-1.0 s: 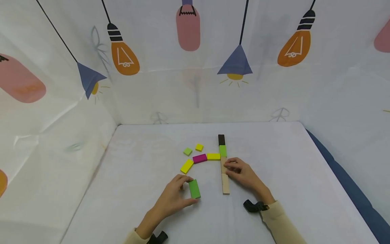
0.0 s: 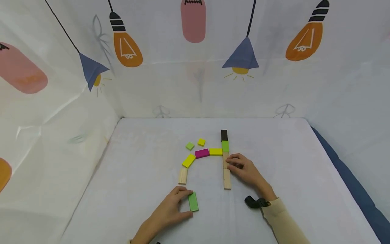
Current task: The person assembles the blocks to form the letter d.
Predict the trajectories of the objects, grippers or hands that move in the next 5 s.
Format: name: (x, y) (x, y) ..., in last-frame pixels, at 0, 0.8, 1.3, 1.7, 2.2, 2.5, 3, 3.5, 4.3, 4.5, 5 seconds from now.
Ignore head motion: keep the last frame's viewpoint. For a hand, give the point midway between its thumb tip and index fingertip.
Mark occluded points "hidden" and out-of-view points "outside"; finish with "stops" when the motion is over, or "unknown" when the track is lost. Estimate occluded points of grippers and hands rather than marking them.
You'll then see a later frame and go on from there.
green rectangular block: (193, 202) (193, 197) (195, 197) (195, 196) (192, 195) (190, 193) (190, 194) (191, 192) stops
left hand: (193, 207) (191, 202) (188, 199) (192, 198) (190, 197) (185, 195) (187, 195) stops

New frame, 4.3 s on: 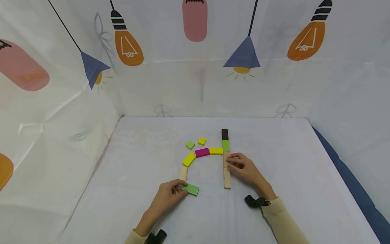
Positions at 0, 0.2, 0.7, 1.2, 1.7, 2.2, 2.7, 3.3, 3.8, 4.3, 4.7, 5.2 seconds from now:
green rectangular block: (191, 189) (190, 189) (191, 188) (192, 189) (192, 189) (192, 189) (194, 189) (197, 188) stops
left hand: (187, 193) (187, 193) (188, 193) (179, 182) (183, 182) (185, 183) (186, 182) (188, 180) (189, 181) (186, 159) (187, 144) (191, 145)

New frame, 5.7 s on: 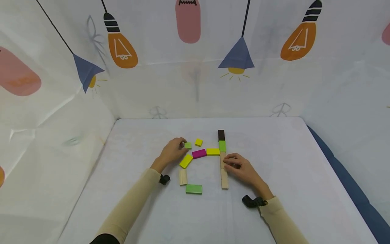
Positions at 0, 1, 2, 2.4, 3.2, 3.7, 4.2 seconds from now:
small light green square block: (188, 145) (196, 158) (209, 190) stops
left hand: (188, 148) (195, 162) (209, 193) (209, 193) (210, 174) (199, 151) (199, 142)

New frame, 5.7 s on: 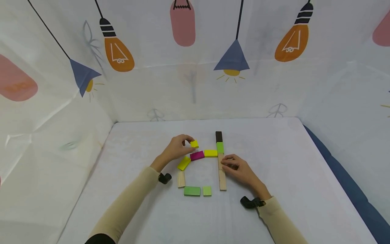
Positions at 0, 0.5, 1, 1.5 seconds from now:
small yellow square block: (194, 144) (201, 167) (212, 184) (215, 190)
left hand: (195, 147) (202, 171) (214, 188) (217, 194)

